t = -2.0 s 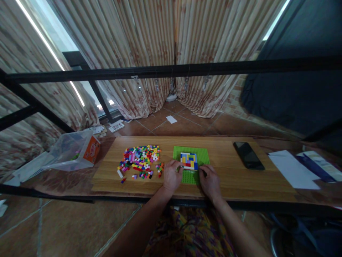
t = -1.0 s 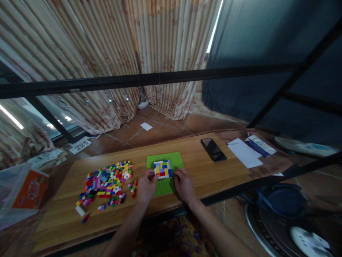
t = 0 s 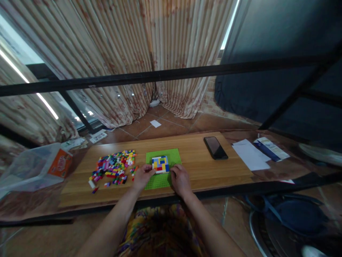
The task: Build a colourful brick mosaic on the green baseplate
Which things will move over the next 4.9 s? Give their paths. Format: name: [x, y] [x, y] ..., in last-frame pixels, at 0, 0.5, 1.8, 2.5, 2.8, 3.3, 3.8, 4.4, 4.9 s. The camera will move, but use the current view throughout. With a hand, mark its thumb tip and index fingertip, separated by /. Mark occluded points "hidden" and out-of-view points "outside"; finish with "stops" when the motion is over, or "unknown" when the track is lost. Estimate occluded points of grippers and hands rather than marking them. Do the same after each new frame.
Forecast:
long white brick: [91, 184] [91, 184] [91, 184] [91, 184] [91, 184] [91, 186] [88, 186] [120, 186] [152, 185]
left hand: [156, 170]/[155, 169] [153, 168]/[155, 170] [156, 170]/[156, 171] [150, 178]/[153, 175] [112, 188]/[114, 183] [94, 185]/[92, 183] [91, 185]/[91, 180] [110, 182]/[114, 175] [149, 183]/[153, 177]
right hand: [173, 172]/[168, 173] [173, 174]/[169, 174] [173, 174]/[171, 174] [169, 165]/[171, 163] [149, 158]/[156, 149] [149, 162]/[156, 153] [146, 165]/[149, 160] [141, 184]/[136, 178] [155, 189]/[149, 186]

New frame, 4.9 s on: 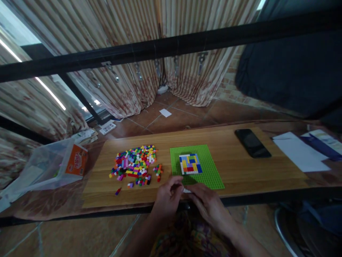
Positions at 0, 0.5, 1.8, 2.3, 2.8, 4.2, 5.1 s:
long white brick: [186, 191] [202, 162] [191, 153] stops
left hand: [182, 187]/[184, 180] [177, 170]/[177, 162] [186, 153]/[188, 147] [187, 155]/[188, 149] [186, 155]/[188, 148] [131, 179]/[131, 170] [189, 180]/[194, 181]
right hand: [191, 195]/[183, 191] [209, 164]/[207, 164] [196, 153]/[193, 155] [195, 154]/[193, 155] [197, 155]/[195, 153] [209, 174]/[208, 172] [196, 183]/[190, 177]

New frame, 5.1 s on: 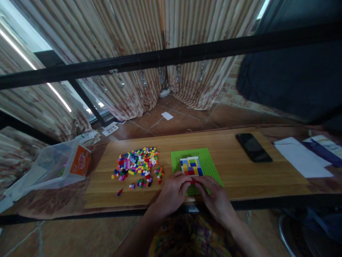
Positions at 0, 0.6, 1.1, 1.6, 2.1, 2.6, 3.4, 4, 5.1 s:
long red brick: [191, 183] [202, 162] [198, 162] [198, 161] [198, 161] [198, 161] [196, 163] stops
left hand: [190, 183]/[195, 183] [189, 173]/[190, 163] [194, 172]/[198, 162] [196, 175]/[199, 164] [197, 175]/[200, 164] [197, 176]/[200, 165] [176, 188]/[179, 176] [125, 189]/[127, 179] [128, 169]/[128, 162]
right hand: [196, 185]/[191, 179] [207, 165]/[207, 167] [199, 166]/[200, 167] [200, 160]/[198, 161] [200, 160]/[199, 163] [199, 160]/[198, 163] [203, 168]/[202, 166] [189, 182]/[201, 161] [192, 179]/[198, 162]

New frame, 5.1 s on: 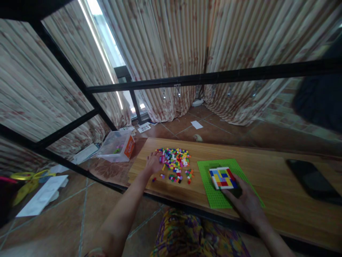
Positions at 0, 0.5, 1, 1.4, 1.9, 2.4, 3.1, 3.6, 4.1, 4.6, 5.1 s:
small pink brick: hidden hidden [181, 171] [192, 176] [187, 174] [178, 171] [184, 169] [241, 175] [225, 168] [228, 167] [222, 166]
small pink brick: hidden hidden [180, 176] [193, 184] [187, 182] [178, 176] [183, 177] [196, 190] [196, 193] stops
left hand: [163, 161]/[163, 156] [163, 164]/[166, 157] [181, 172]/[178, 169] [194, 177]/[192, 179] [189, 172]/[189, 175] [178, 166]/[177, 170] [185, 169]/[185, 171] [198, 180]/[197, 183] [197, 183]/[197, 187] stops
right hand: [224, 189]/[232, 174] [224, 188]/[232, 174] [231, 187]/[234, 177] [196, 173]/[193, 176] [187, 167]/[185, 173] [181, 162]/[182, 165] [186, 165]/[183, 168] [240, 174]/[238, 175] [226, 167]/[224, 171] [229, 168]/[226, 166] [224, 164]/[222, 165]

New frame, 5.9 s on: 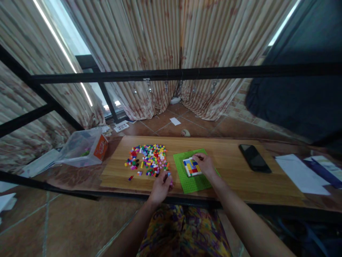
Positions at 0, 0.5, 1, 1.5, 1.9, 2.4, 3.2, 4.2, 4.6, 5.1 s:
small pink brick: [171, 184] [172, 185] [177, 169] [184, 158] hidden hidden hidden hidden [181, 172] [188, 172]
light blue brick: [169, 175] [169, 176] [177, 165] [185, 155] [186, 156] [186, 155] [187, 154] [183, 161] [181, 165] [184, 172]
left hand: [172, 175]/[172, 175] [172, 177]/[171, 177] [181, 158]/[179, 164] [189, 160]/[189, 157] [189, 158]/[192, 156] [193, 158]/[192, 157] [192, 157]/[192, 158] [186, 150]/[187, 153] [183, 168]/[183, 161] [184, 168]/[185, 167]
right hand: [193, 156]/[192, 157] [193, 156]/[192, 159] [195, 154]/[193, 156] [199, 160]/[197, 155] [197, 159]/[194, 159] [197, 157]/[194, 159] [197, 156]/[196, 156] [205, 155]/[204, 155] [187, 173]/[185, 171] [186, 176]/[183, 176]

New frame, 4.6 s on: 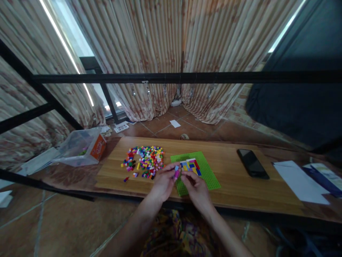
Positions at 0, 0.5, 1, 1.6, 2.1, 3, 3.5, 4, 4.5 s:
small pink brick: [176, 175] [183, 176] [179, 179] [159, 165] [178, 167] [195, 165] [194, 167] [166, 176] hidden
light blue brick: [177, 168] [179, 175] [175, 178] [149, 178] [150, 179] [153, 181] [159, 180] [154, 184] [180, 178]
left hand: [178, 172]/[179, 165] [180, 171]/[181, 171] [177, 174]/[177, 179] [148, 173]/[148, 177] [151, 176]/[151, 173] [154, 177]/[154, 175] [159, 177]/[157, 176] [153, 184]/[152, 184] [175, 178]/[175, 174]
right hand: [182, 177]/[180, 174] [181, 180]/[179, 180] [178, 178]/[176, 179] [159, 164]/[158, 166] [177, 168]/[177, 166] [196, 164]/[194, 164] [194, 169]/[193, 167] [168, 176]/[166, 178] [185, 182]/[183, 179]

